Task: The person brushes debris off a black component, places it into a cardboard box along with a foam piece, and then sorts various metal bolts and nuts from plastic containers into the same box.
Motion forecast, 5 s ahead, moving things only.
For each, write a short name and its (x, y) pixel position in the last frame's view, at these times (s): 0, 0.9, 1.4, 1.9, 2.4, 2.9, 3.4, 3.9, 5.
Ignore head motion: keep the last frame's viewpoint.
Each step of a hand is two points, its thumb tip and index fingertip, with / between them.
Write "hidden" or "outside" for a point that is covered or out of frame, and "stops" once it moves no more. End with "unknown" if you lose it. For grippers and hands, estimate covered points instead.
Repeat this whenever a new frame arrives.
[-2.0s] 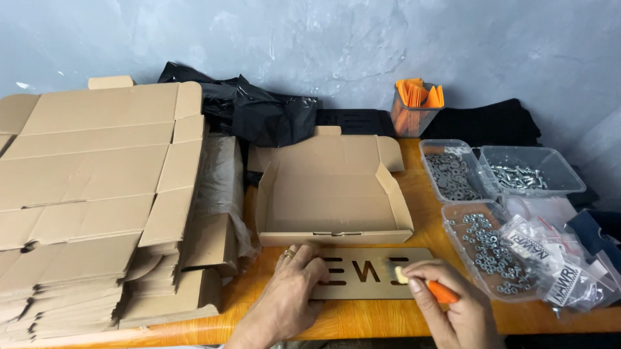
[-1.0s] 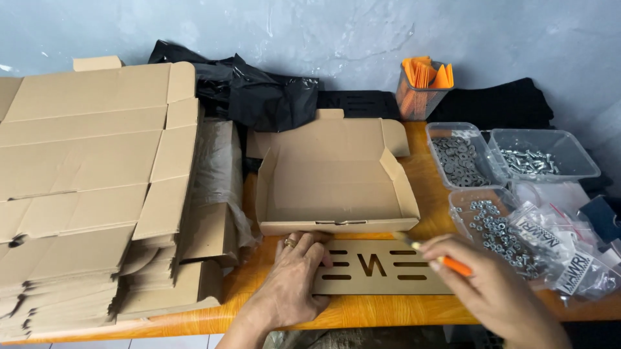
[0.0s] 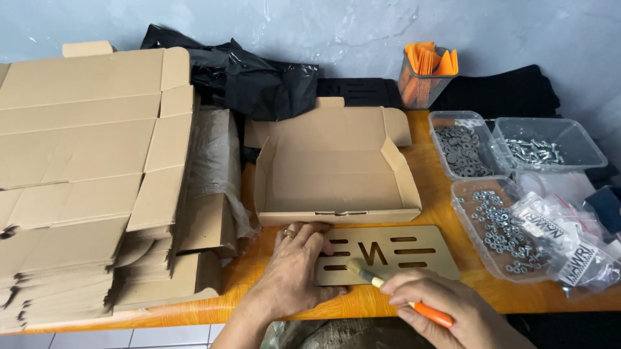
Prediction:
paintbrush with orange-tipped handle: (398, 294) (476, 264) (490, 270) (423, 266) (414, 254) (406, 269) (453, 264) (489, 266) (473, 263)
left hand: (346, 295)/(327, 255) (348, 299)/(330, 237) (348, 299)/(328, 249) stops
right hand: (401, 313)/(394, 306) (481, 250)/(468, 253) (493, 269)/(482, 263) (430, 279)/(419, 271) (416, 276)/(406, 262) (411, 291)/(404, 279) (453, 275)/(445, 260) (482, 270)/(477, 256) (469, 266)/(465, 257)

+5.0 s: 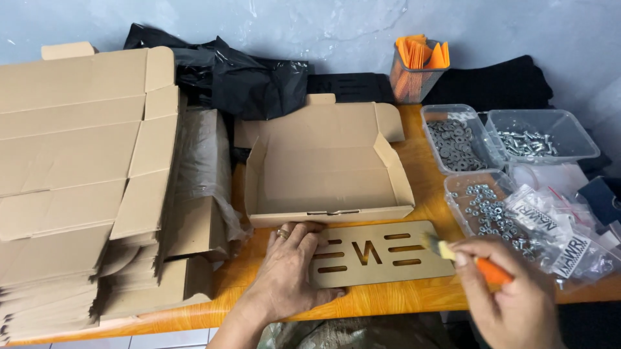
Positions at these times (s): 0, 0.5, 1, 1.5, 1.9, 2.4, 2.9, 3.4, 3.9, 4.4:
paintbrush with orange-tipped handle: (466, 259) (546, 257) (519, 231) stops
black slotted plate with N cutout and tan back: (366, 253) (368, 255) (366, 260) (385, 280) (377, 207) (329, 172) (326, 186) (330, 190) (345, 204) (345, 207)
open cardboard box: (325, 167) (325, 167) (325, 167) (325, 167) (325, 167) (325, 167) (325, 167) (325, 167) (345, 177) (344, 180)
left hand: (343, 299)/(323, 247) (342, 297)/(324, 248) (329, 300)/(319, 253) (322, 311)/(327, 261) (283, 214)/(280, 210) (262, 167)/(231, 132) (306, 183)/(258, 160) (319, 179)/(275, 178) (339, 194)/(293, 185) (342, 212)/(304, 184)
right hand: (461, 262)/(457, 253) (564, 252)/(547, 250) (529, 248)/(522, 231) (467, 296)/(450, 270) (446, 215)/(456, 188) (382, 175)/(392, 137) (366, 188)/(376, 174) (367, 181)/(370, 171) (397, 192)/(389, 188) (387, 208)/(376, 190)

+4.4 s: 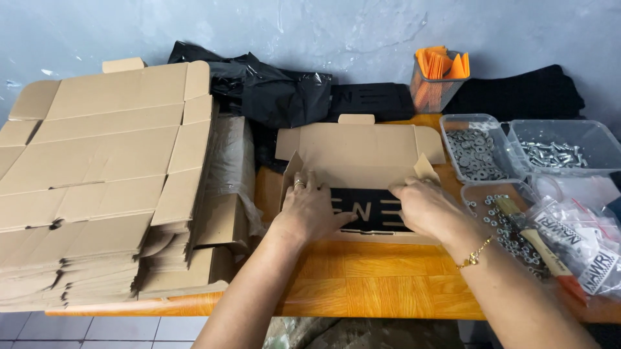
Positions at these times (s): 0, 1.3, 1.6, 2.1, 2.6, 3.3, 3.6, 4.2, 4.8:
left hand: (357, 215)/(322, 187) (364, 201)/(330, 196) (380, 210)/(351, 193) (372, 246)/(350, 191) (372, 245)/(350, 192) (367, 243)/(349, 200) (370, 244)/(347, 200) (362, 253)/(345, 192) (366, 246)/(341, 197)
right hand: (402, 213)/(393, 196) (388, 211)/(397, 188) (385, 210)/(396, 187) (376, 209)/(385, 200) (381, 216)/(387, 210) (366, 241)/(375, 213) (374, 220)/(393, 224) (384, 208)/(397, 219) (382, 242)/(388, 207)

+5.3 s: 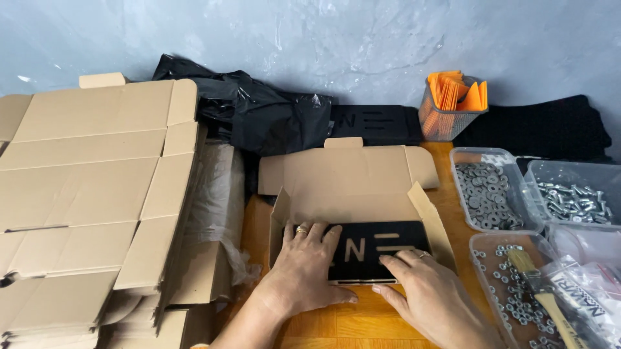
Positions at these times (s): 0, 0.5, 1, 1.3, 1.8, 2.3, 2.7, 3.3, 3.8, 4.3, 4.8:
left hand: (354, 301)/(340, 228) (348, 297)/(334, 242) (349, 294)/(328, 256) (353, 295)/(328, 254) (350, 299)/(335, 241) (351, 293)/(335, 251) (348, 293)/(333, 253) (347, 294)/(334, 248) (348, 296)/(334, 248) (349, 292)/(335, 249) (351, 289)/(333, 247)
right hand: (377, 285)/(383, 258) (368, 288)/(381, 262) (362, 290)/(376, 258) (368, 291)/(377, 261) (368, 290)/(377, 260) (364, 290)/(379, 261) (363, 291)/(372, 259) (362, 300)/(370, 268) (363, 299)/(370, 267) (374, 289)/(388, 269) (361, 287)/(378, 251)

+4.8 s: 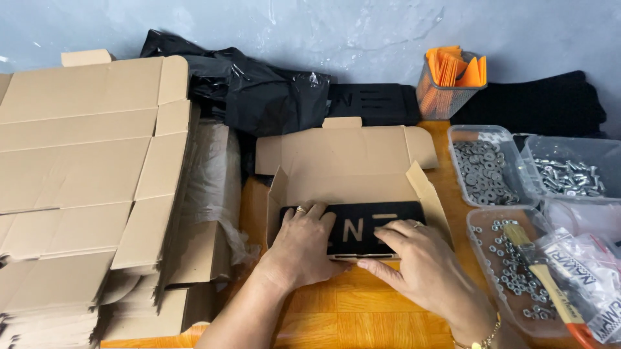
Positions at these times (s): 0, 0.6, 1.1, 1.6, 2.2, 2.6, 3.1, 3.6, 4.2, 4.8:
left hand: (350, 266)/(332, 226) (354, 287)/(344, 212) (366, 232)/(360, 211) (355, 218)/(344, 229) (357, 219)/(348, 218) (384, 294)/(358, 233) (358, 255)/(355, 212) stops
right hand: (361, 263)/(377, 229) (399, 293)/(403, 256) (502, 327)/(500, 285) (482, 304)/(484, 265) (530, 124)/(541, 126) (491, 100)/(520, 108) (455, 124)/(475, 109) (508, 92)/(514, 91) (468, 109)/(492, 117) (469, 101)/(492, 108)

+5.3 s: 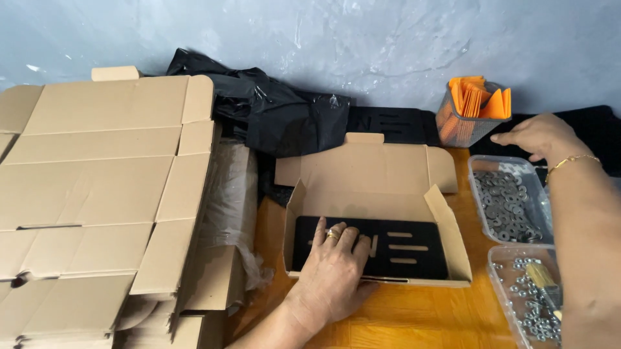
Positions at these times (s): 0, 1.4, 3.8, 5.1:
black foam sheet: (563, 131) (560, 135) outside (361, 245)
black foam sheet: hidden hidden (551, 190) (547, 137)
left hand: (375, 287)/(367, 239) (376, 286)/(370, 242) (387, 272)/(374, 253) (361, 254)/(358, 237)
right hand: (489, 139)/(505, 140) (489, 145)/(502, 147) outside (562, 140)/(562, 147)

